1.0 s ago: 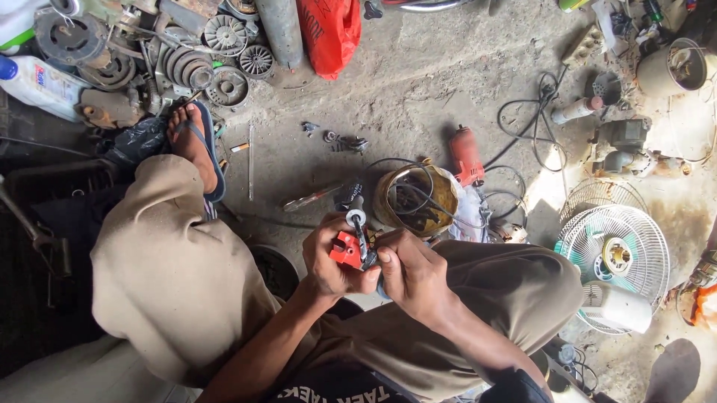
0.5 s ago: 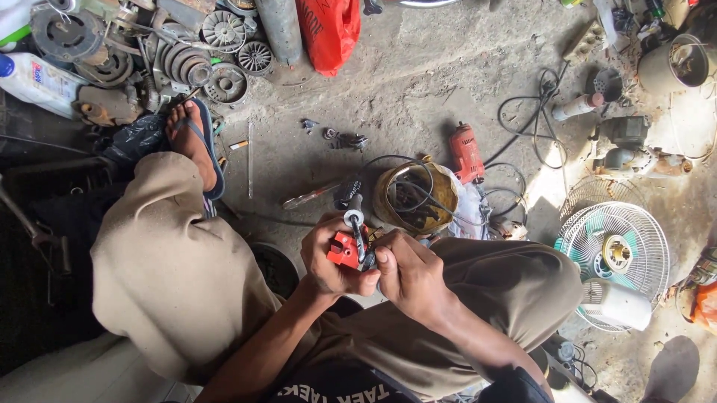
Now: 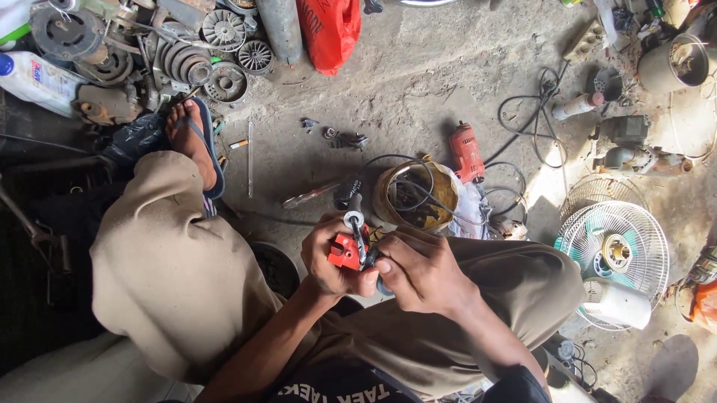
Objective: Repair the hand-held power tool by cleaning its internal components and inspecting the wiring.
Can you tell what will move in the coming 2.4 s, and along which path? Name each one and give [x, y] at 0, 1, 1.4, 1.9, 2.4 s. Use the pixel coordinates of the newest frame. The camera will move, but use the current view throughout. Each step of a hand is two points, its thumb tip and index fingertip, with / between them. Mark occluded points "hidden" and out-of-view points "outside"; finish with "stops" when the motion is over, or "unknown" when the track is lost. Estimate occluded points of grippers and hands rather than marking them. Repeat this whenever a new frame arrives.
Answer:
red power tool body with exposed wires: [351, 249] [322, 232] [234, 249] [300, 249] [325, 257]
left hand: [380, 274]/[352, 229] [306, 205]/[304, 190] [182, 195]/[221, 196] [264, 188]/[303, 206] [285, 175]/[324, 198]
right hand: [384, 257]/[383, 267] [388, 165]/[379, 195] [321, 185]/[324, 183] [320, 178]/[320, 179] [318, 166]/[323, 160]

